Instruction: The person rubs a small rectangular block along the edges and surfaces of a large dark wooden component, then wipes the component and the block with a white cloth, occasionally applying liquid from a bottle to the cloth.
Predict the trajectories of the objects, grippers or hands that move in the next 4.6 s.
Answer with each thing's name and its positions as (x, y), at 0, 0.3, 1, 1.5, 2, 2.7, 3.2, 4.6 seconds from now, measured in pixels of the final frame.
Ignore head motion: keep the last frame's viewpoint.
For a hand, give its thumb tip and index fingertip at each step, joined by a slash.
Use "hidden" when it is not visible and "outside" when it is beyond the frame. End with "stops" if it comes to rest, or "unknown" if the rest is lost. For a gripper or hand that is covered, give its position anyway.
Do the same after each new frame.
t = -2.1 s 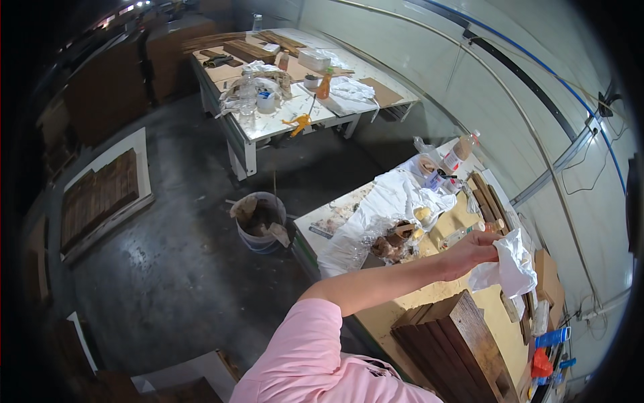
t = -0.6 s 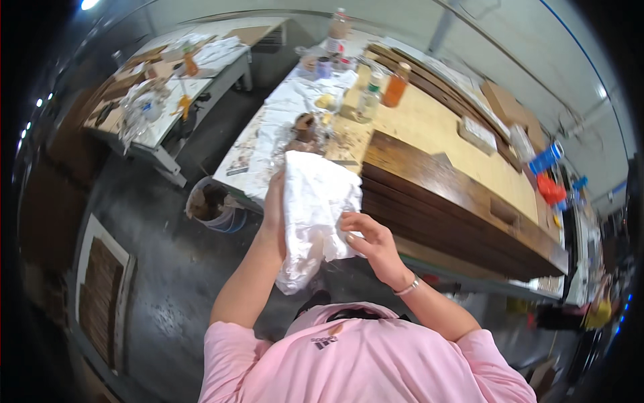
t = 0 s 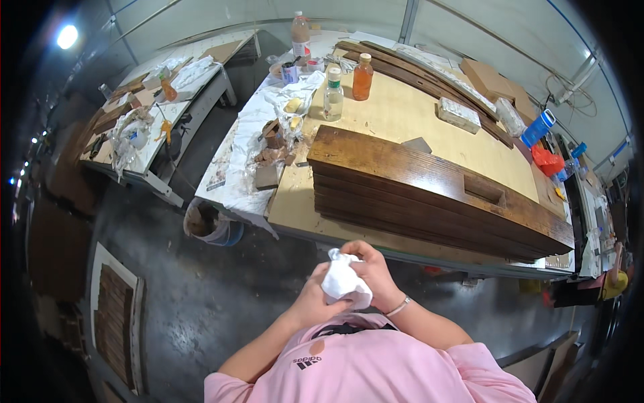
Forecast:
white cloth: (344, 280) (412, 242) (400, 129) (363, 141) stops
small rectangular block with brown putty: hidden hidden (292, 163) (327, 120) (296, 128) (296, 138) (303, 133) (283, 130)
left hand: (346, 295)/(341, 268) (287, 225)/(290, 221) (295, 166)/(294, 157) (320, 130)/(320, 112) (291, 139)/(284, 124) (260, 147)/(254, 148) (257, 134)/(256, 133) (264, 145)/(265, 145)
right hand: (349, 264)/(344, 247) (433, 205)/(434, 203) (385, 108)/(390, 104) (326, 107)/(323, 120) (300, 120)/(299, 123) (298, 134)/(293, 135) (305, 129)/(301, 130) (285, 122)/(285, 125)

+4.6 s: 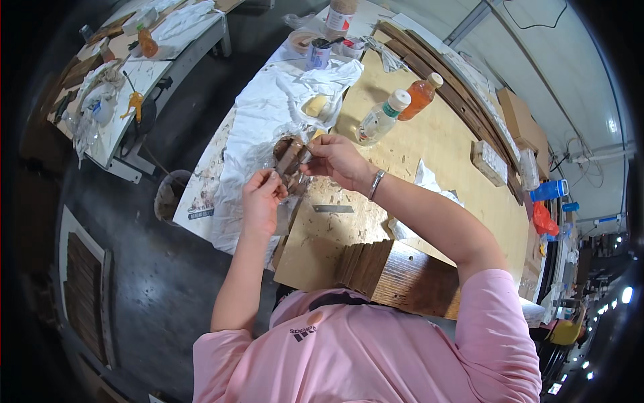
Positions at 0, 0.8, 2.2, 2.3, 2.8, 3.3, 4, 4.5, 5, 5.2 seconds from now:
white cloth: (425, 185) (425, 185) (425, 185) (425, 185) (425, 185) (425, 185) (425, 185) (425, 185) (425, 185) (439, 209)
small rectangular block with brown putty: (304, 156) (309, 151) (317, 150) (319, 149) (339, 149) (358, 167) (373, 225) (442, 217) (525, 266) (516, 270)
narrow putty-coated metal spatula: (286, 161) (288, 158) (294, 155) (295, 154) (283, 149) (290, 149) stops
left hand: (273, 172)/(274, 171) (276, 173)/(277, 174) (282, 172)/(283, 171) (283, 173)/(284, 173) (271, 159)/(271, 159) (351, 175)/(359, 158) (362, 235)/(376, 214) (433, 206)/(435, 200) (415, 203)/(426, 186) (395, 222)/(413, 211)
right hand: (309, 146)/(308, 149) (316, 144)/(315, 146) (326, 143)/(324, 146) (328, 143)/(325, 146) (350, 145)/(348, 147) (373, 163)/(361, 163) (425, 237)/(419, 232) (450, 240)/(437, 208) (525, 279)/(520, 252) (517, 281)/(513, 264)

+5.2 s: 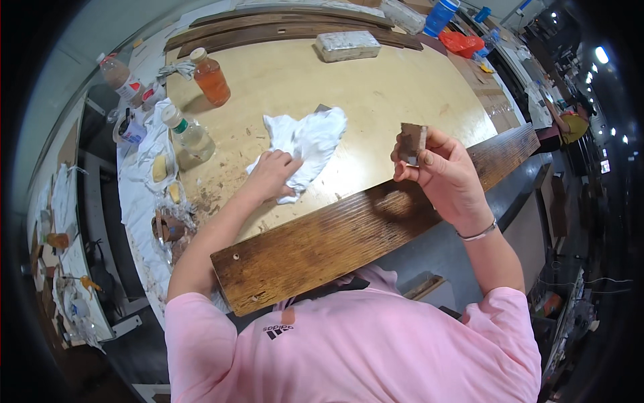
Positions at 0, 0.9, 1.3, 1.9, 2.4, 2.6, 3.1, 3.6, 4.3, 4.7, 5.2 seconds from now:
white cloth: (304, 146) (190, 320) (186, 326) (186, 313) (205, 267) (183, 267) (172, 270) (179, 296) (216, 318) (190, 274) (169, 304)
small rectangular block with brown putty: (411, 143) (230, 296) (222, 265) (231, 289) (272, 200) (282, 197) (279, 199) (235, 290) (298, 184) (288, 187) (289, 207)
left hand: (292, 186)/(298, 162) (169, 318)/(164, 302) (169, 323)/(161, 307) (167, 304)/(158, 286) (227, 238)/(228, 226) (206, 234)/(205, 220) (223, 261)/(231, 254) (169, 258)/(175, 257) (254, 293)/(242, 274) (216, 238)/(212, 225) (168, 267)/(168, 262)
right hand: (421, 156)/(403, 138) (253, 288)/(228, 289) (240, 259)/(223, 260) (245, 272)/(230, 269) (276, 213)/(273, 192) (282, 209)/(280, 189) (284, 209)/(284, 193) (249, 281)/(229, 274) (297, 196)/(297, 185) (293, 196)/(296, 184) (282, 214)/(294, 212)

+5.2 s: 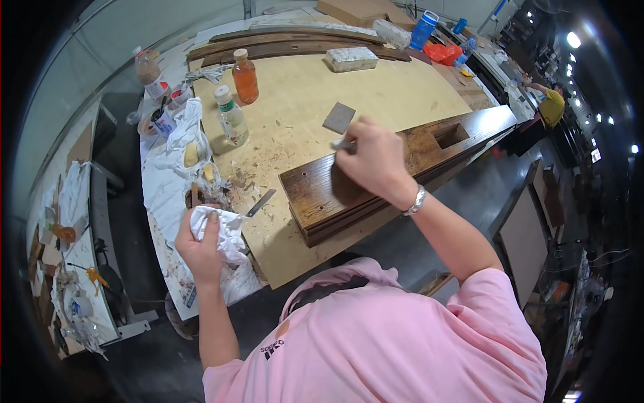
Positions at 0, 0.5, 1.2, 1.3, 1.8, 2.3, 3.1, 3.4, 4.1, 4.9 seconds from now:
white cloth: (223, 232) (210, 214) (392, 155) (404, 139) (377, 142) (489, 120) (494, 119) (495, 121) (495, 120) (492, 115)
small rectangular block with brown putty: (341, 145) (420, 124) (467, 111) (478, 111) (513, 108) (504, 103) (495, 107) (499, 106) (503, 106) (507, 108)
left hand: (216, 212)/(216, 208) (197, 196)/(197, 188) (388, 170)/(401, 141) (403, 152)/(409, 128) (379, 139)/(374, 136) (487, 131)/(489, 109) (496, 132)/(498, 116) (497, 132)/(499, 117) (496, 129)/(496, 114) (495, 123)/(489, 109)
right hand: (335, 151)/(344, 150) (409, 127)/(416, 130) (469, 113)/(471, 115) (480, 111)/(481, 113) (509, 106)/(511, 110) (506, 104)/(504, 106) (500, 104)/(501, 105) (502, 106)/(502, 108) (505, 110)/(502, 108) (509, 113)/(507, 106)

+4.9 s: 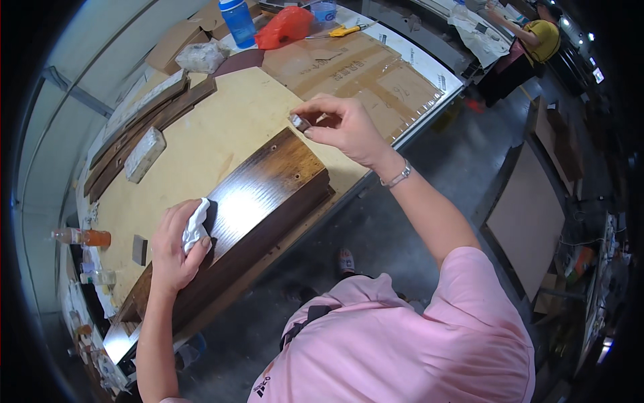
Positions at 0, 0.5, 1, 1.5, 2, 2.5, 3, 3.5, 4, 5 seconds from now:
white cloth: (195, 226) (195, 223) (242, 139) (301, 104) (183, 182) (167, 228) (166, 231) (167, 274) (112, 309) (118, 312)
small rectangular block with brown putty: (300, 123) (300, 133) (270, 258) (269, 249) (259, 238) (260, 225) (319, 162) (234, 241) (158, 321) (169, 235)
left hand: (207, 240)/(197, 207) (206, 237)/(196, 204) (253, 154)/(256, 114) (324, 120)/(317, 99) (194, 176)/(186, 160) (172, 230)/(164, 218) (174, 232)/(164, 219) (157, 234)/(146, 218) (118, 310)/(108, 303) (131, 323)/(114, 307)
right hand: (307, 134)/(298, 117) (311, 142)/(298, 130) (287, 258)/(268, 258) (278, 249)/(265, 247) (281, 236)/(266, 228) (280, 225)/(264, 215) (329, 170)/(318, 156) (247, 241)/(231, 238) (167, 322)/(157, 321) (171, 246)/(173, 230)

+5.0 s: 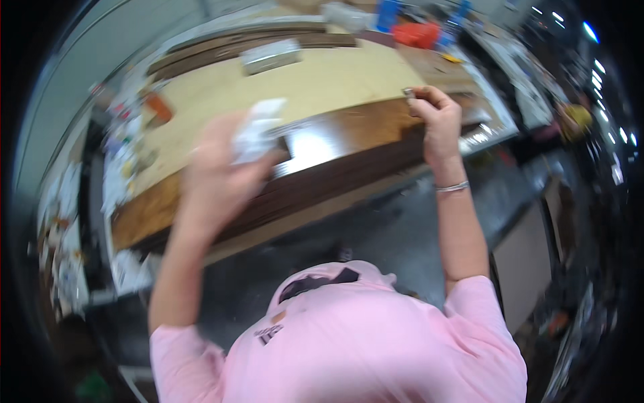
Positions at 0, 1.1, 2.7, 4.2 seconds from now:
white cloth: (257, 131) (121, 216) (134, 200) (145, 199)
small rectangular block with brown putty: (410, 94) (246, 165) (168, 190) (218, 139)
left hand: (267, 155)/(257, 122) (123, 202)/(123, 189) (133, 194)/(138, 191) (129, 209)/(130, 190)
right hand: (412, 101)/(409, 94) (255, 167)/(249, 155) (168, 202)/(168, 190) (219, 141)/(220, 138)

